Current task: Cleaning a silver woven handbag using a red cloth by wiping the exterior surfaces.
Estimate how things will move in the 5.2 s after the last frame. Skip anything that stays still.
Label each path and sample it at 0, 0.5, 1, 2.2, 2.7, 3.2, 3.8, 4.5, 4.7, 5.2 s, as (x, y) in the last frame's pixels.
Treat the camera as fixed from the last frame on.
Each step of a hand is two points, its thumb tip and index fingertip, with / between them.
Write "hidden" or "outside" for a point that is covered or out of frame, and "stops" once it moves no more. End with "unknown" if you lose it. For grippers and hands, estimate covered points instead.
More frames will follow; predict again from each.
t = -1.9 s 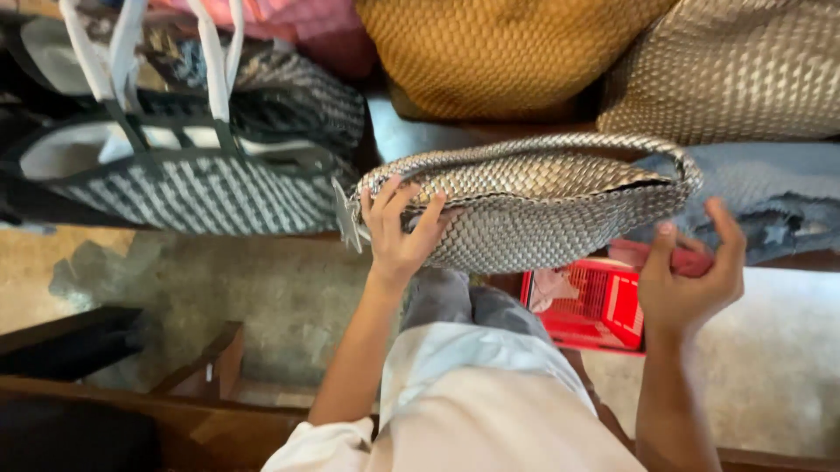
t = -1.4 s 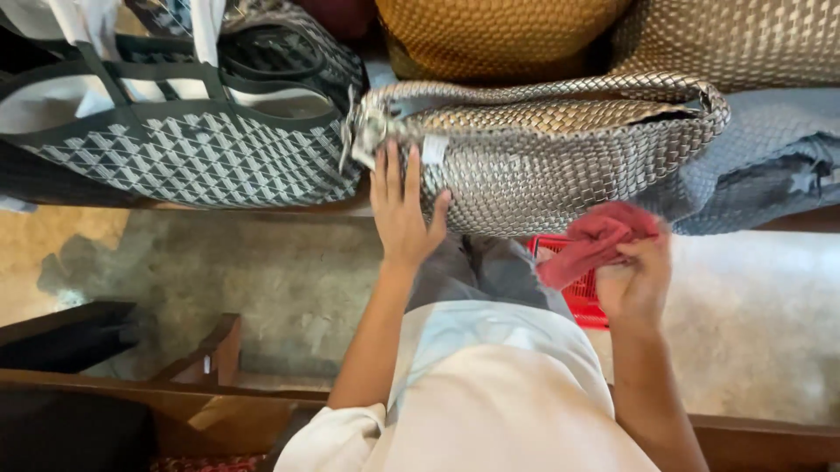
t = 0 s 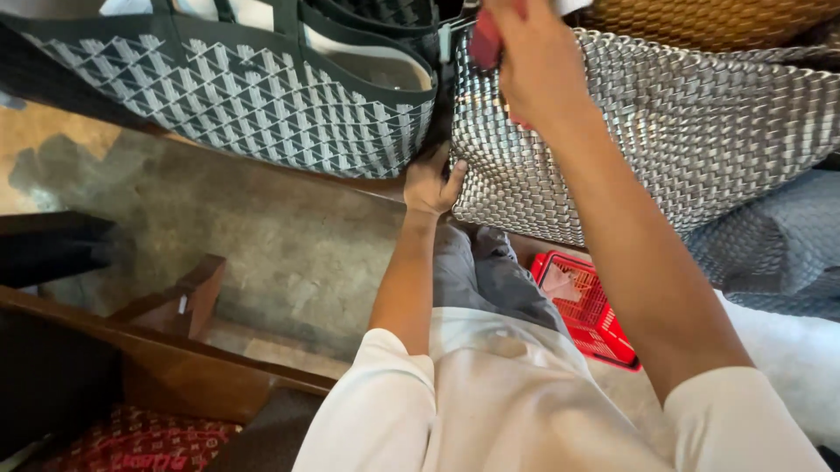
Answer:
silver woven handbag: (617, 134) (615, 140) (608, 154) (614, 145) (606, 145) (619, 155) (603, 155) (614, 158) (618, 158) (613, 125)
red cloth: (488, 42) (490, 200) (463, 199) (606, 140) (702, 93) (550, 93) (636, 164) (516, 123) (534, 148) (685, 148)
left hand: (468, 165)/(459, 148) (462, 156)/(456, 156) (452, 151)/(445, 174) (455, 149)/(449, 166) (452, 150)/(445, 171) (454, 155)/(449, 157) (456, 149)/(446, 171) (470, 165)/(450, 165) (472, 158)/(452, 171) (476, 144)/(454, 121)
right hand: (500, 54)/(480, 3) (496, 227)/(474, 206) (461, 218)/(445, 190) (612, 147)/(629, 113) (651, 130)/(690, 71) (546, 109)/(533, 113) (617, 211)/(621, 177) (495, 154)/(481, 116) (526, 183)/(512, 154) (644, 190)/(691, 130)

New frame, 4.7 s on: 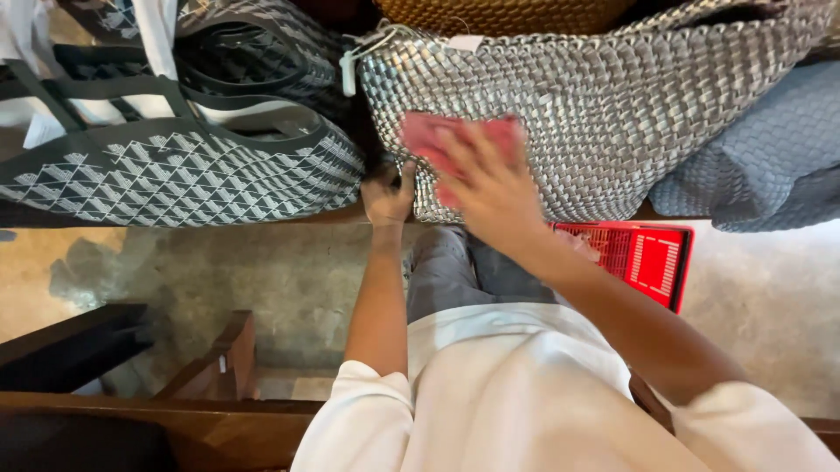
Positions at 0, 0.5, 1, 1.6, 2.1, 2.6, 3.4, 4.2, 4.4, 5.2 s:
silver woven handbag: (558, 121) (530, 95) (538, 92) (541, 90) (539, 94) (537, 106) (523, 104) (530, 94) (519, 101) (508, 113)
red cloth: (453, 144) (600, 99) (592, 128) (446, 159) (640, 61) (576, 189) (645, 152) (464, 149) (539, 32) outside
left hand: (416, 164)/(404, 180) (401, 156)/(379, 139) (521, 93)/(524, 45) (517, 80)/(515, 35) (508, 102)/(512, 58) (470, 144)/(473, 95) (454, 147)/(448, 94) (450, 139)/(437, 95) (451, 143)/(437, 98) (446, 154)/(437, 103)
right hand: (457, 179)/(433, 157) (578, 150)/(595, 82) (583, 171)/(612, 116) (468, 189)/(452, 168) (618, 118)/(655, 51) (577, 216)/(575, 188) (629, 188)/(656, 136) (474, 205)/(462, 165) (534, 83)/(546, 33) (568, 47)/outside

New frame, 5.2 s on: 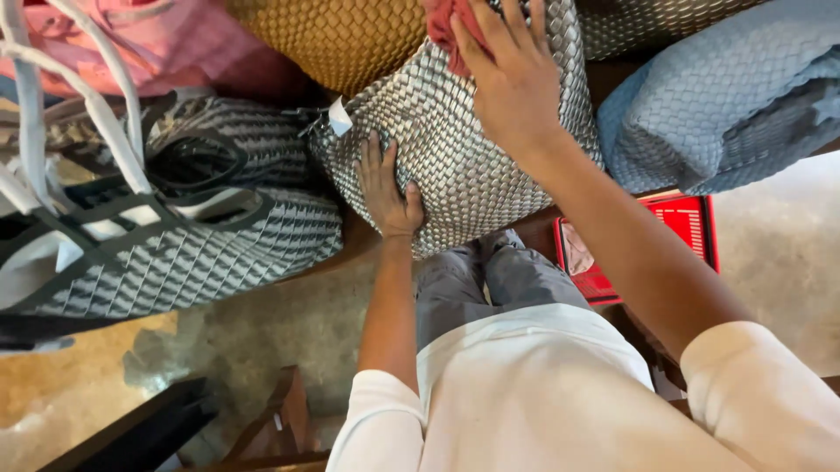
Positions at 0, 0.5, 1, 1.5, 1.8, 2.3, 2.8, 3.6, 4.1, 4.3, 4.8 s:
silver woven handbag: (459, 131) (475, 127) (470, 121) (482, 123) (478, 125) (468, 189) (461, 219) (532, 179) (560, 198) (593, 199) (556, 209)
red cloth: (449, 29) (529, 174) (602, 94) (554, 220) (562, 233) (620, 237) (630, 241) (506, 186) (631, 134) (520, 215) (520, 276)
left hand: (413, 182)/(395, 140) (416, 183)/(398, 140) (401, 172)/(385, 139) (403, 175)/(386, 136) (399, 177)/(386, 137) (366, 243)/(348, 188) (336, 345)/(322, 256) (483, 262)/(506, 240) (478, 280)/(500, 229) (520, 290)/(528, 308) (433, 266)/(468, 225)
right hand: (481, 68)/(448, 14) (537, 198)/(515, 180) (589, 142)/(610, 78) (613, 169)/(588, 158) (576, 156)/(577, 185) (537, 295)/(580, 258) (547, 305)/(581, 278) (524, 249)/(493, 206) (614, 203)/(610, 142) (530, 293)/(524, 229) (546, 322)/(520, 302)

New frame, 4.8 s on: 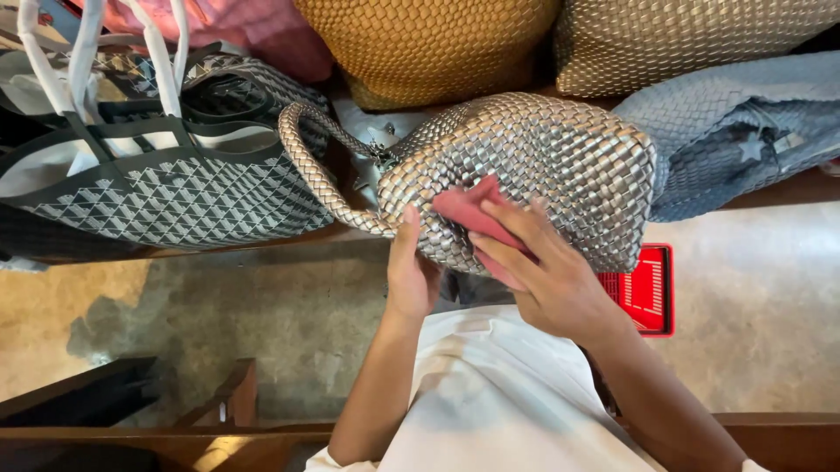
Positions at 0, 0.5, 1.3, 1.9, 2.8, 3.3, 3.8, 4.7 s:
silver woven handbag: (518, 181) (519, 182) (481, 195) (459, 181) (442, 183) (438, 190) (451, 183) (445, 204)
red cloth: (479, 220) (459, 200) (602, 243) (548, 224) (439, 279) (565, 154) (390, 264) (541, 118)
left hand: (409, 213)/(445, 189) (381, 211)/(425, 191) (443, 240)/(410, 215) (407, 209)/(378, 170) (378, 213)/(316, 208) (367, 226)/(349, 214) (381, 252)/(377, 240) (380, 244)/(378, 234)
right hand: (496, 269)/(476, 240) (481, 235)/(459, 216) (575, 243)/(617, 191) (512, 264)/(535, 192) (437, 326)/(430, 285) (558, 161)/(567, 122) (396, 300)/(379, 259) (545, 126)/(531, 92)

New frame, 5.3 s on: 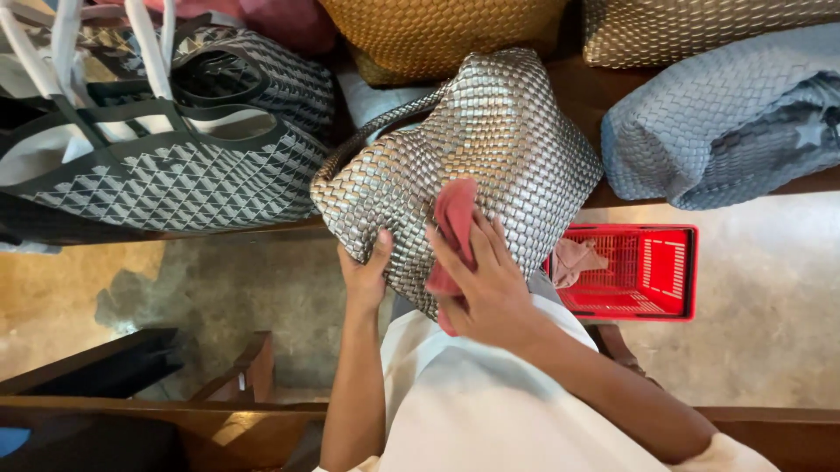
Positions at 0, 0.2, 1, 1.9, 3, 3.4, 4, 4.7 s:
silver woven handbag: (459, 177) (465, 180) (454, 202) (477, 202) (456, 191) (456, 187) (447, 187) (458, 182)
red cloth: (451, 236) (431, 213) (541, 137) (524, 140) (557, 117) (571, 210) (533, 134) (563, 193)
left hand: (391, 236)/(373, 215) (410, 235)/(396, 215) (417, 240)/(398, 224) (425, 238)/(419, 226) (386, 208)/(381, 219) (372, 209)/(365, 206) (358, 211)/(358, 213) (363, 191)/(362, 198)
right hand: (431, 282)/(423, 228) (414, 233)/(416, 188) (543, 157)/(528, 112) (531, 123)/(503, 113) (562, 119)/(545, 89) (580, 206)/(578, 177) (532, 115)/(529, 73) (564, 212)/(576, 170)

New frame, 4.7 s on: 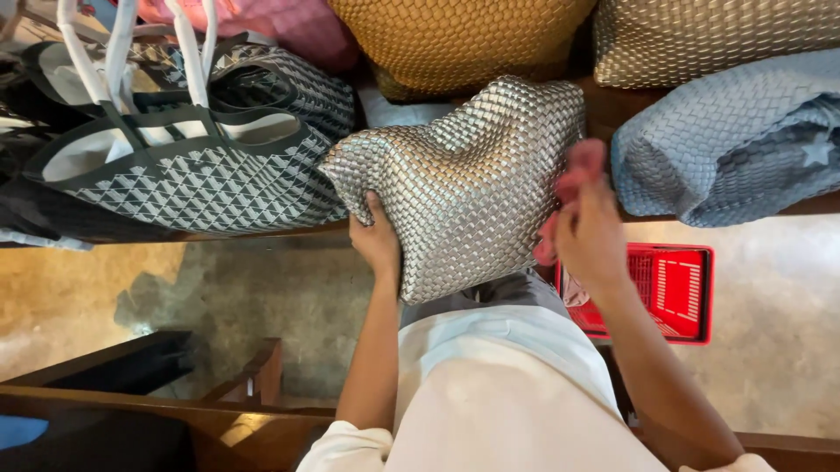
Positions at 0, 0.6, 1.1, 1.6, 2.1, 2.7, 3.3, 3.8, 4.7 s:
silver woven handbag: (466, 186) (469, 173) (472, 172) (490, 170) (478, 175) (480, 170) (484, 176) (479, 174) (475, 172)
red cloth: (567, 197) (565, 134) (569, 129) (411, 188) (556, 121) (564, 155) (596, 174) (566, 159) (561, 144)
left hand: (375, 191)/(374, 199) (376, 164)/(377, 175) (383, 166)/(380, 179) (387, 174)/(381, 181) (385, 171)/(382, 180) (387, 172)/(387, 185) stops
right hand: (568, 215)/(580, 176) (554, 163)/(556, 133) (558, 168)/(555, 129) (392, 214)/(374, 199) (567, 141)/(555, 112) (555, 176)/(572, 141) (595, 162)/(600, 174) (552, 158)/(578, 135) (522, 174)/(558, 143)

